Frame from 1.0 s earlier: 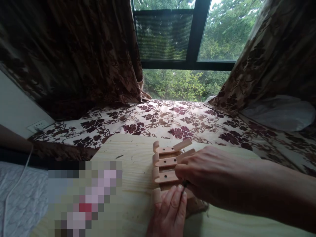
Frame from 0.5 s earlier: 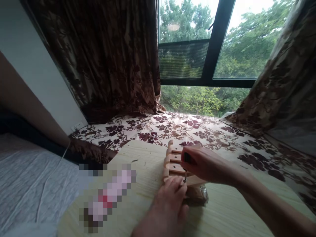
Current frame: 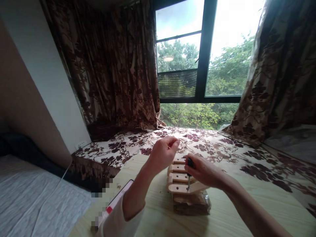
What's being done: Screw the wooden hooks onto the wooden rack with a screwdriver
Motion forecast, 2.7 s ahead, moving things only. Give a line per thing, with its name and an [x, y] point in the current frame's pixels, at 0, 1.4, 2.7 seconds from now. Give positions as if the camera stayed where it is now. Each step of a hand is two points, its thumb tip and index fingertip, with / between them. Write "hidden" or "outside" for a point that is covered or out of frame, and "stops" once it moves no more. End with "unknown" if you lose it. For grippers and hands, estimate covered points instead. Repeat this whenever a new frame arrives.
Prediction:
small dark screw: [188, 189] [188, 178] hidden
left hand: [180, 143]/[182, 146] [184, 194]/[191, 189] [191, 198]/[190, 187]

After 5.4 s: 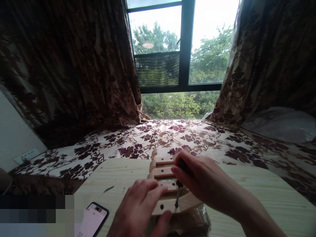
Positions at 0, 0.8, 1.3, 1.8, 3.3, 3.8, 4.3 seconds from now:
black-handled screwdriver: [180, 178] [180, 179] [179, 181] [177, 186] [178, 184] [176, 186] [177, 188]
right hand: [174, 171]/[179, 176] [175, 172]/[180, 176] [175, 176]/[181, 178] [174, 185]/[181, 188] [169, 174]/[178, 178] [172, 182]/[181, 187] [172, 180]/[181, 184]

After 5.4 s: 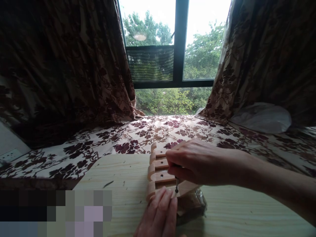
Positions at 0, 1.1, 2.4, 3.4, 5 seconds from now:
black-handled screwdriver: [178, 178] [178, 172] [176, 171] [178, 178] outside
left hand: [184, 236]/[176, 201] [177, 219]/[179, 196] [173, 221]/[179, 200] [176, 220]/[172, 203] outside
right hand: [171, 168]/[180, 170] [172, 168]/[181, 168] [168, 160]/[173, 160] [168, 172]/[169, 160] outside

